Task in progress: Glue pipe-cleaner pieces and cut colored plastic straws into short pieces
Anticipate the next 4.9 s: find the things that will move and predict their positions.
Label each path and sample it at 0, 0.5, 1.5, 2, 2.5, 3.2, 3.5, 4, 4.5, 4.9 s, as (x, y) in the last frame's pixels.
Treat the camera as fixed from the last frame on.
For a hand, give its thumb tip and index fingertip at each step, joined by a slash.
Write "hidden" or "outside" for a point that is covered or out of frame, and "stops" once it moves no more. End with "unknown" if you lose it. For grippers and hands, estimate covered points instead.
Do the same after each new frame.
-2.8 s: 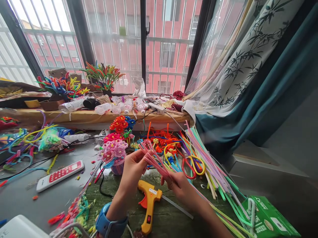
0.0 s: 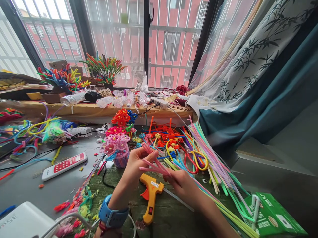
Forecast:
bundle of light pink pipe cleaners: (169, 173) (172, 172) (172, 169) (159, 155) (155, 156) stops
left hand: (160, 152)/(157, 159) (153, 148)/(153, 152) (160, 152)/(156, 158) (156, 151)/(151, 158) (154, 151)/(150, 160) (155, 154)/(153, 162) (156, 155)/(153, 163) (154, 152)/(153, 164) (153, 147)/(151, 163) (151, 147)/(149, 159)
right hand: (164, 176)/(166, 186) (167, 169)/(165, 181) (164, 163)/(160, 164) (154, 153)/(153, 159) (152, 155)/(153, 162) (155, 157)/(148, 147) (154, 159)/(147, 146) (155, 158)/(147, 146) (148, 155)/(144, 160) (151, 152)/(156, 170)

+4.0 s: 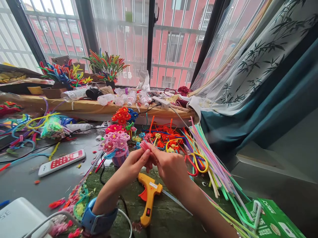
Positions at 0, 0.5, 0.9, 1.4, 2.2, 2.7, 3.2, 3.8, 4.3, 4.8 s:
left hand: (155, 152)/(153, 165) (153, 147)/(151, 164) (151, 147)/(149, 159) (144, 144)/(141, 143) (142, 143)/(140, 145) (140, 141)/(139, 146) (142, 142)/(141, 138) (146, 145)/(145, 150) (153, 148)/(152, 157) (147, 141)/(144, 146)
right hand: (155, 158)/(147, 145) (148, 155)/(143, 160) (151, 151)/(155, 171) (152, 150)/(158, 165) (151, 151)/(159, 166) (151, 151)/(159, 166) (153, 150)/(158, 165) (152, 151)/(155, 165) (151, 153)/(156, 166) (160, 158)/(166, 172)

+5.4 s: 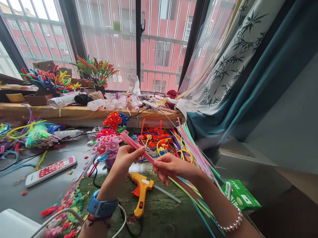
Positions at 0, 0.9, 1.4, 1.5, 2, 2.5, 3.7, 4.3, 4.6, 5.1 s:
bundle of light pink pipe cleaners: (152, 161) (156, 162) (158, 163) (158, 163) (162, 159) (167, 153) (157, 169) (158, 166) (159, 165) (187, 147)
left hand: (147, 148)/(144, 154) (151, 149)/(148, 156) (156, 150)/(152, 155) (157, 151)/(154, 154) (157, 149)/(154, 153) (159, 153)/(157, 153) (142, 148)/(138, 151) (147, 148)/(142, 155) (159, 155)/(155, 161) (158, 172)/(158, 176)
right hand: (153, 162)/(156, 174) (156, 163)/(157, 170) (158, 161)/(158, 170) (158, 161)/(158, 170) (161, 157)/(160, 165) (167, 152)/(165, 159) (157, 170)/(160, 177) (157, 166)/(160, 173) (158, 165)/(159, 171) (186, 144)/(187, 149)

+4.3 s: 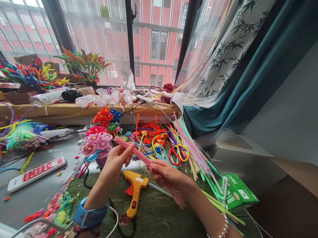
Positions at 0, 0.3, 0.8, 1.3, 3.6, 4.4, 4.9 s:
bundle of light pink pipe cleaners: (150, 165) (151, 164) (181, 143) (176, 145) (180, 187) (187, 183) (180, 182)
left hand: (137, 146)/(133, 153) (150, 153)/(147, 160) (150, 171)/(151, 175) (172, 223)/(175, 235) (140, 199)/(144, 200) (149, 149)/(148, 146) (141, 145)/(140, 141)
right hand: (149, 165)/(153, 172) (150, 164)/(151, 170) (180, 140)/(182, 145) (176, 143)/(179, 148) (180, 187)/(174, 196) (187, 180)/(178, 186) (180, 182)/(171, 189)

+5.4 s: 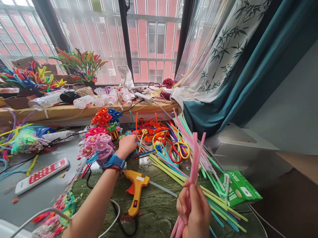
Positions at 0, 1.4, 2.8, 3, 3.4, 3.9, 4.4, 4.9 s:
bundle of light pink pipe cleaners: (192, 184) (250, 205) (182, 188) (182, 187) (180, 185) (182, 186) (168, 186) (165, 181)
short red-pink pipe cleaner: (86, 171) (86, 171) (86, 171) (86, 171) (88, 168) hidden hidden (158, 155)
left hand: (138, 144)/(137, 139) (158, 153)/(166, 156) outside (55, 192)/(60, 194) (89, 172)/(85, 171) unknown
right hand: (192, 184)/(184, 187) (234, 210)/(222, 210) (181, 190)/(175, 192) (179, 190)/(173, 191) (177, 189)/(170, 190) (180, 188)/(173, 190) (169, 187)/(159, 193) (165, 185)/(161, 200)

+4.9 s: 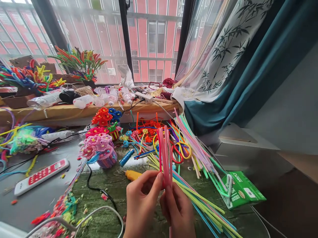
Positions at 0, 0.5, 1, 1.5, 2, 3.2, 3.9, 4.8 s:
bundle of light pink pipe cleaners: (168, 182) (167, 184) (164, 185) (162, 186) (161, 189) (159, 188) (160, 188) (162, 189)
short red-pink pipe cleaner: (160, 155) (160, 162) (158, 165) (155, 168) stops
left hand: (165, 177)/(167, 180) (165, 177)/(165, 177) (160, 168)/(160, 169) (155, 159)/(155, 164) stops
right hand: (168, 186)/(164, 202) (166, 188)/(160, 199) (162, 190)/(157, 203) (160, 194)/(154, 206) (158, 195)/(154, 207) (161, 195)/(153, 208) (161, 195)/(154, 209) (163, 192)/(157, 206)

